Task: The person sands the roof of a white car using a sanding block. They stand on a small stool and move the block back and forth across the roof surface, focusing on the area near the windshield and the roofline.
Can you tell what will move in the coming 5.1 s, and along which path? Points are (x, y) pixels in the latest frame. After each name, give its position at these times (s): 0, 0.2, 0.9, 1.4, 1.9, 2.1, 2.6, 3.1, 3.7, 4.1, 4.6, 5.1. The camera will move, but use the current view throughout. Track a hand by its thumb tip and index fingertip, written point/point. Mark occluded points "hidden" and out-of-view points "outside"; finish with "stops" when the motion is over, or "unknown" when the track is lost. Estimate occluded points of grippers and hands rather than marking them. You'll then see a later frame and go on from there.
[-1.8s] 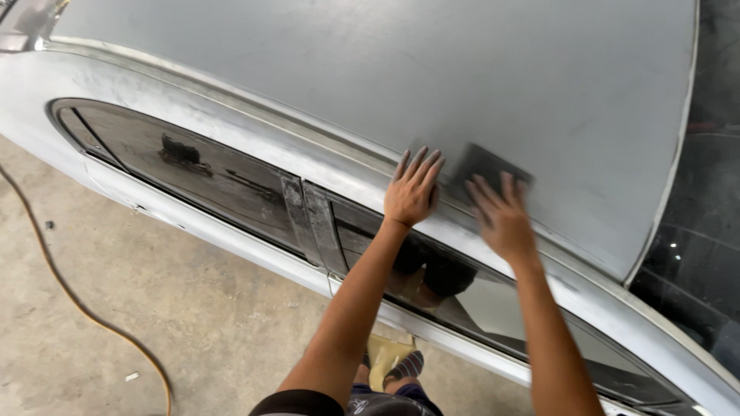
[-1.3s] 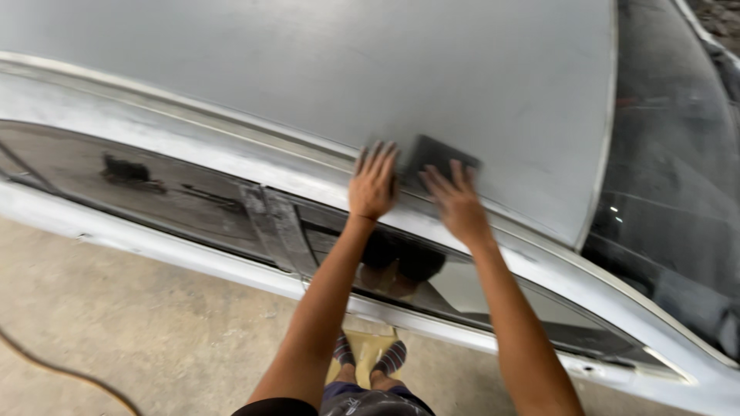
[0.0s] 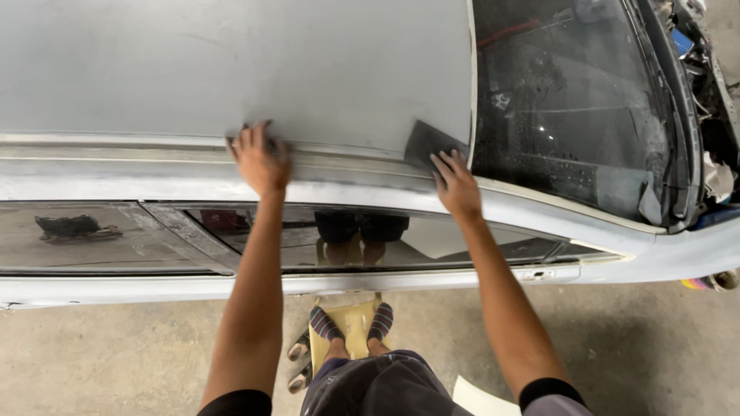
dark gray square sanding pad: (436, 149) (397, 144) (438, 156) (441, 157) (419, 147) (440, 154) (411, 154) (426, 157) (398, 154) (408, 155) (422, 155) (406, 155)
left hand: (280, 135)/(276, 118) (360, 159)/(364, 128) (354, 170)/(374, 143) (352, 170)/(366, 144) (350, 171)/(364, 147) (349, 171)/(363, 147) (346, 173)/(366, 145) (346, 171)/(364, 145) stops
right hand: (421, 170)/(418, 147) (415, 173)/(408, 151) (432, 186)/(435, 158) (440, 187)/(438, 160) (437, 179)/(440, 158) (441, 183)/(437, 161) (439, 185)/(436, 158) (439, 186)/(438, 159) (433, 183)/(430, 159) (434, 182)/(430, 157) (440, 186)/(440, 161) (433, 183)/(427, 159)

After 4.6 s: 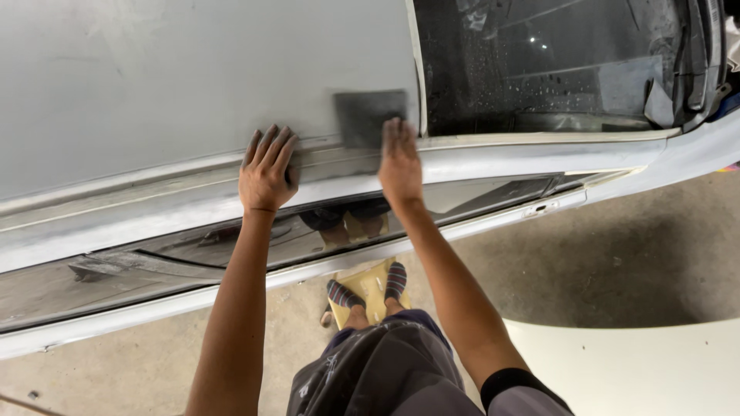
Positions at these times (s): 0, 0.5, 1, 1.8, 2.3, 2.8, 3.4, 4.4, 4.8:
dark gray square sanding pad: (371, 119) (354, 124) (378, 114) (348, 122) (329, 127) (379, 114) (348, 119) (332, 101) (347, 85)
left hand: (285, 162)/(293, 136) (286, 158)/(293, 132) (288, 157)/(293, 134) (282, 162)/(280, 132) (281, 164)/(281, 125) (280, 164)/(283, 127) stops
right hand: (401, 149)/(393, 121) (392, 147)/(379, 122) (401, 148)/(394, 116) (374, 152)/(353, 123) (372, 146)/(344, 122) (386, 146)/(367, 114) (375, 143)/(353, 116) (369, 121)/(339, 99) (376, 112)/(349, 82)

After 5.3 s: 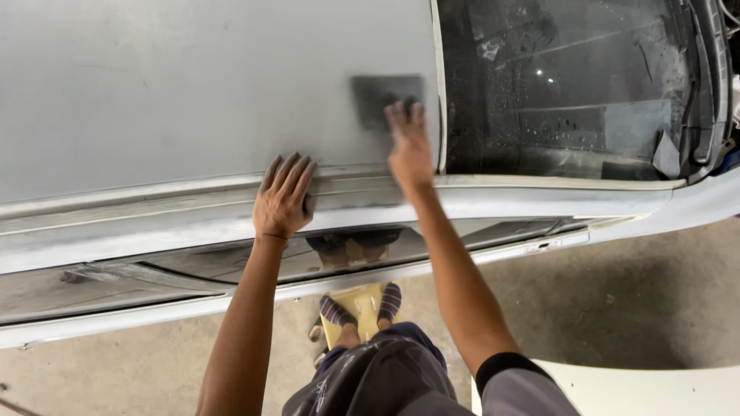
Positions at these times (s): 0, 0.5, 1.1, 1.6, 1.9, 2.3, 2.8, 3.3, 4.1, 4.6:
dark gray square sanding pad: (387, 103) (320, 139) (366, 105) (283, 143) (272, 148) (278, 148) (306, 153) (365, 160) (382, 159) (376, 160)
left hand: (305, 191)/(314, 159) (301, 190)/(302, 169) (315, 192)/(322, 185) (315, 152)/(326, 105) (277, 185)/(302, 156) (293, 186)/(311, 151) (334, 186)/(349, 154) (380, 198)/(398, 164) (385, 197)/(406, 166) (389, 195)/(414, 166)
right hand: (402, 140)/(385, 105) (363, 157)/(335, 132) (363, 141)/(348, 109) (338, 164)/(334, 140) (447, 141)/(446, 115) (461, 152)/(456, 125) (461, 164)/(454, 136) stops

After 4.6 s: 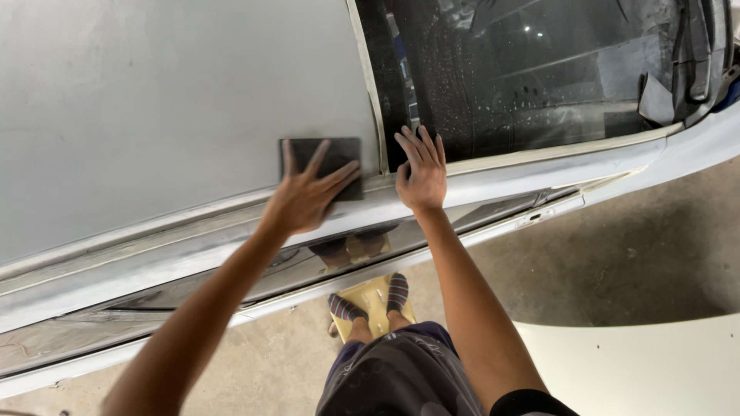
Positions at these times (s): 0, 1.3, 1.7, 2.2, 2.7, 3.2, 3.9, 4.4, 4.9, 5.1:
dark gray square sanding pad: (320, 170) (326, 163) (333, 161) (316, 168) (319, 163) (351, 159) (134, 181) (176, 161) (255, 155) (29, 228)
left hand: (342, 202)/(360, 169) (347, 198)/(355, 164) (349, 200)/(358, 167) (347, 202)/(356, 167) (357, 196)/(367, 165) (376, 182)/(379, 151) (175, 169)/(181, 144) (213, 171)/(211, 144) (281, 180)/(292, 153) (76, 207)/(64, 180)
right hand: (411, 163)/(399, 134) (411, 160)/(399, 132) (412, 161)/(400, 134) (414, 162)/(400, 135) (416, 160)/(402, 131) (415, 157)/(400, 126) (420, 158)/(403, 131) (418, 157)/(402, 130) (351, 162)/(338, 141) (300, 178)/(286, 160)

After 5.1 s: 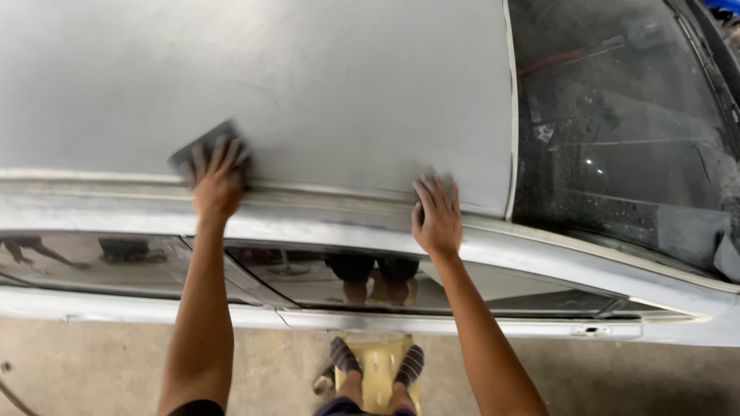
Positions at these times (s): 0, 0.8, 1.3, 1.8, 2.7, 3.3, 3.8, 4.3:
dark gray square sanding pad: (212, 158) (374, 177) (331, 179) (330, 170) (298, 163) (377, 183) (420, 187) (464, 196)
left hand: (251, 157)/(252, 135) (388, 204)/(401, 182) (347, 206)/(361, 190) (348, 194)/(364, 177) (331, 192)/(339, 166) (386, 216)/(409, 192) (427, 221)/(448, 198) (467, 227)/(483, 202)
right hand: (431, 204)/(428, 185) (444, 207)/(434, 184) (444, 209)/(434, 186) (445, 213)/(435, 188) (456, 208)/(448, 181) (528, 209)/(531, 188) (521, 216)/(523, 196) (520, 217)/(522, 197)

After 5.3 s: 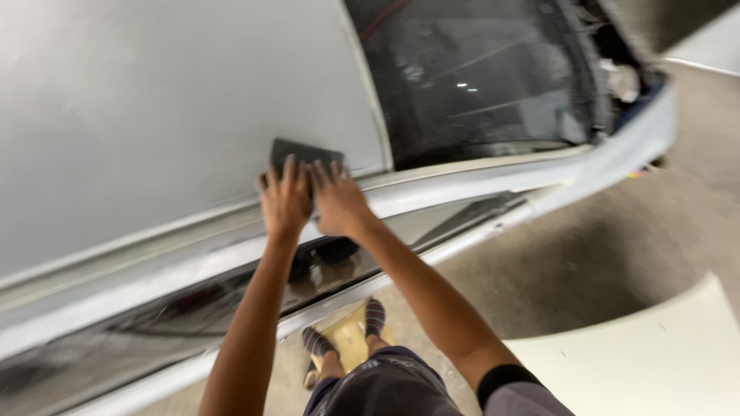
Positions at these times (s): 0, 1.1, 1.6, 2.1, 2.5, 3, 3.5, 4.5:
dark gray square sanding pad: (305, 169) (341, 117) (279, 134) (342, 83) (333, 84) (280, 133) (325, 73) (300, 95)
left hand: (304, 189)/(302, 161) (260, 195)/(261, 159) (269, 197)/(264, 155) (259, 194)/(250, 152) (257, 191)/(241, 154) (253, 192)/(241, 152) (254, 193)/(240, 154) (249, 193)/(241, 160)
right hand: (336, 217)/(324, 171) (308, 147)/(311, 107) (290, 160)/(280, 134) (308, 118)/(301, 94) (309, 113)/(312, 80) (295, 149)/(279, 122) (302, 115)/(295, 89) (290, 125)/(282, 97)

